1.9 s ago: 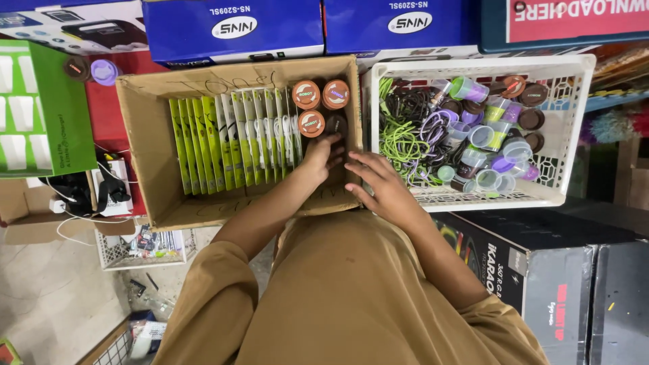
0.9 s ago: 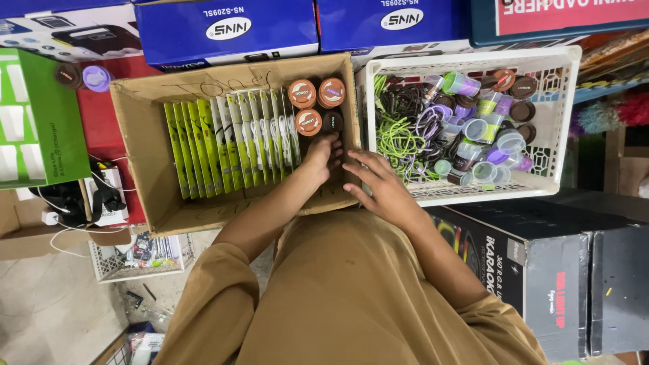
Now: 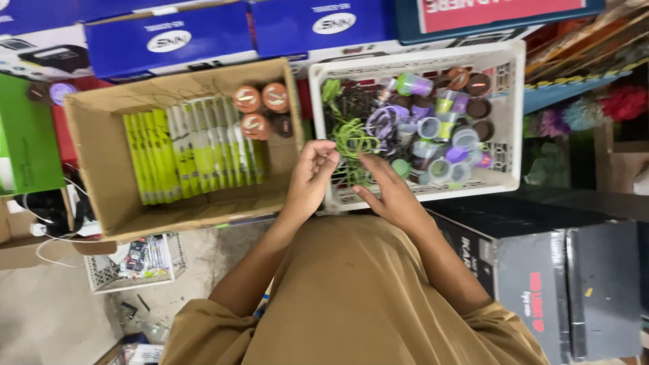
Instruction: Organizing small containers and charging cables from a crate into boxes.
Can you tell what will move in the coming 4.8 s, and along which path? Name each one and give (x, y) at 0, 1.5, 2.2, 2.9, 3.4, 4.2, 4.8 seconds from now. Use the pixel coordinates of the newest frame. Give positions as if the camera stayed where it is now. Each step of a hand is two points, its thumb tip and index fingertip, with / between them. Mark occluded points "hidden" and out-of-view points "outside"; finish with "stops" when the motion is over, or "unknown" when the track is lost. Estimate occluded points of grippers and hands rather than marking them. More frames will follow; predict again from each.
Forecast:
dark brown charging cable: hidden hidden (407, 147) (420, 144) (414, 139) (354, 162) (340, 167)
left hand: (335, 157)/(334, 147) (447, 155)/(451, 132) (411, 157)/(398, 138) (425, 143)/(420, 138) (401, 146)/(398, 139) (361, 188)/(346, 138) (338, 191)/(326, 145)
right hand: (354, 190)/(360, 156) (463, 172)/(461, 151) (456, 175)/(453, 154) (449, 184)/(445, 160) (437, 155)/(434, 130) (375, 171)/(372, 143) (362, 175)/(358, 145)

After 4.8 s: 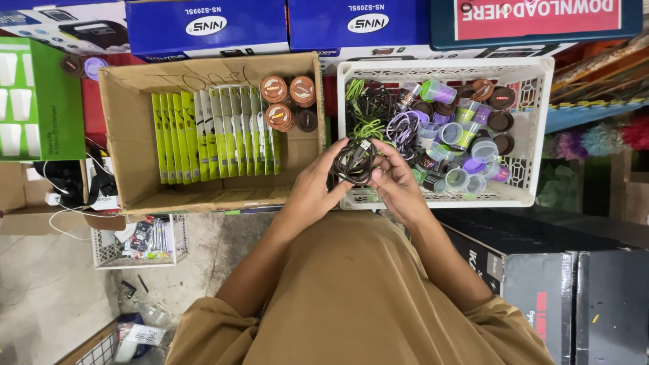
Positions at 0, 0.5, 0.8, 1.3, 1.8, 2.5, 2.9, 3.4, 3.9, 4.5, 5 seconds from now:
dark brown charging cable: (354, 162) (364, 162) (370, 162) (372, 161) (369, 163) (356, 166) (357, 172) (367, 168) (365, 175) (425, 148) (417, 157)
left hand: (349, 185)/(343, 138) (360, 182)/(353, 138) (358, 175)/(362, 141) (372, 187)/(368, 138) (365, 181)/(363, 139) (360, 173)/(356, 151) (364, 175)/(357, 158) (359, 170)/(356, 152) (358, 160)/(359, 145) (377, 195)/(379, 154) (384, 209)/(398, 181)
right hand: (375, 172)/(374, 143) (390, 169)/(386, 145) (391, 169)/(388, 143) (391, 169)/(392, 141) (390, 168)/(392, 155) (369, 177)/(375, 154) (365, 185)/(372, 160) (380, 168)/(377, 153) (358, 204)/(365, 192) (448, 128)/(437, 141) (431, 127)/(422, 136)

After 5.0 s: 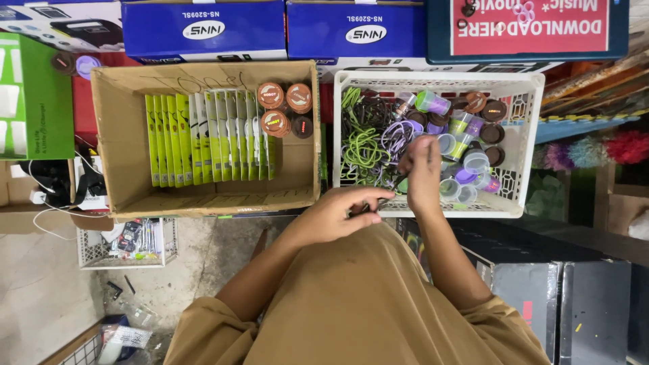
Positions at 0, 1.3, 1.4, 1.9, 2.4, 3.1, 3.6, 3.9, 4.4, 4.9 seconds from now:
dark brown charging cable: (411, 170) (343, 167) (342, 165) (316, 153) (275, 198) (346, 173) (361, 173) (375, 171) (409, 151) (410, 154)
left hand: (378, 222)/(392, 195) (301, 192)/(297, 167) (304, 198)/(301, 172) (276, 223)/(287, 195) (247, 203)/(255, 189) (311, 188)/(320, 186) (353, 219)/(361, 190) (361, 219)/(366, 191) (366, 233)/(371, 194) (347, 214)/(334, 218)
right hand: (425, 140)/(415, 148) (345, 154)/(340, 155) (350, 148)/(340, 149) (294, 136)/(317, 133) (289, 189)/(286, 208) (350, 148)/(339, 156) (373, 141)/(353, 143) (373, 151)/(367, 148) (406, 138)/(411, 133) (433, 124)/(414, 136)

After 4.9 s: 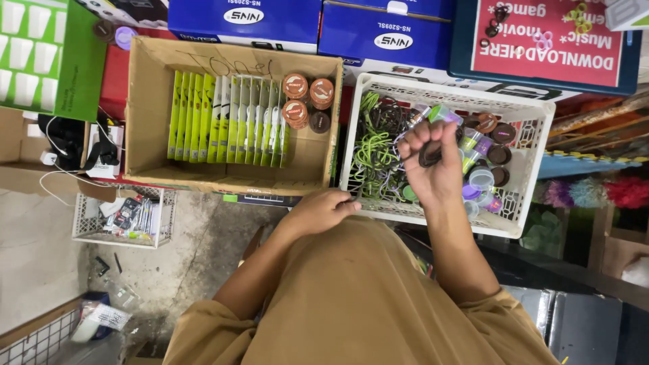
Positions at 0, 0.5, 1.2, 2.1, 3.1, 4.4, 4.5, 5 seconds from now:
dark brown charging cable: (430, 154) (410, 157) (379, 171) (413, 163) (381, 168) (411, 156) (411, 154) (387, 169)
left hand: (360, 206)/(345, 210) (371, 204)/(367, 186) (364, 188)/(352, 183) (371, 200)/(363, 198) (305, 154)/(319, 154) (340, 163)/(365, 177) (335, 160)/(360, 183) (369, 201)/(386, 207)
right hand: (457, 126)/(437, 136) (411, 149)/(402, 141) (367, 171)/(374, 163) (415, 153)/(407, 156) (383, 154)/(373, 161) (440, 148)/(427, 141) (439, 149)/(427, 140) (433, 144)/(392, 141)

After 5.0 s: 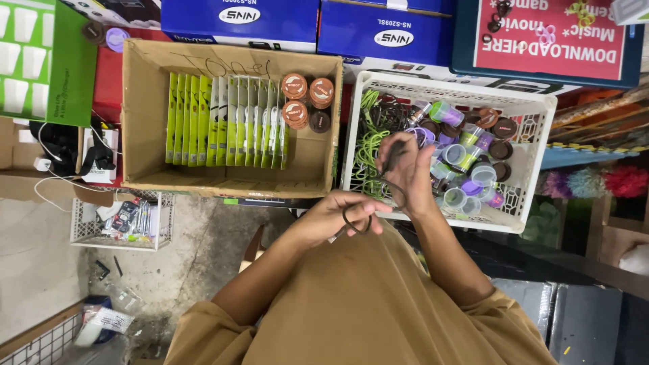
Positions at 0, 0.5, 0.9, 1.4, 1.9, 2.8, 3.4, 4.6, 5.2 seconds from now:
dark brown charging cable: (388, 172) (361, 193) (358, 198) (366, 182) (360, 177) (336, 183) (299, 195) (364, 195) (440, 180)
left hand: (371, 205)/(388, 210) (360, 200)/(356, 189) (362, 209)/(358, 195) (354, 188)/(358, 168) (359, 190)/(357, 166) (339, 213)/(328, 158) (297, 236)/(299, 173) (377, 203)/(378, 192) (444, 184)/(446, 169)
right hand: (435, 147)/(393, 143) (366, 174)/(356, 177) (366, 176)/(355, 176) (368, 161)/(368, 157) (370, 165)/(353, 159) (327, 176)/(324, 169) (285, 200)/(296, 178) (358, 205)/(379, 147) (438, 192)/(451, 149)

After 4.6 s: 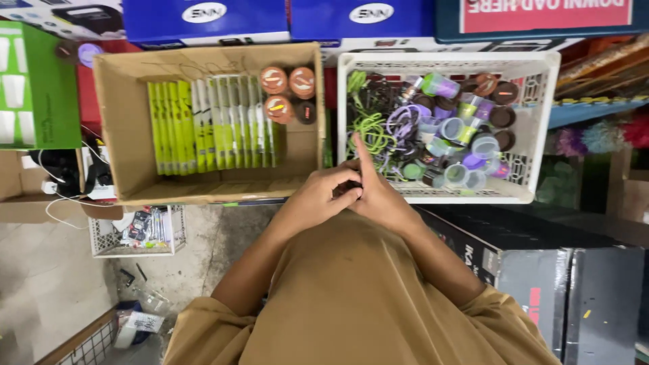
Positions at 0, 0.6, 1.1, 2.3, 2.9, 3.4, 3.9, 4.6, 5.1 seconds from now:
dark brown charging cable: (347, 188) (428, 162) (463, 159) (473, 176) (478, 181) (486, 171) (482, 163) (495, 147) (500, 146)
left hand: (360, 194)/(361, 183) (433, 167)/(434, 151) (452, 162)/(457, 132) (479, 170)/(480, 157) (484, 175)/(485, 164) (493, 164)/(498, 154) (485, 158)/(487, 147) (506, 143)/(513, 125) (504, 2)/outside
right hand: (344, 198)/(358, 135) (428, 175)/(437, 128) (461, 165)/(439, 146) (477, 160)/(456, 170) (486, 167)/(458, 170) (490, 159)/(461, 164) (483, 154)/(458, 152) (495, 144)/(472, 136) (515, 137)/(479, 136)

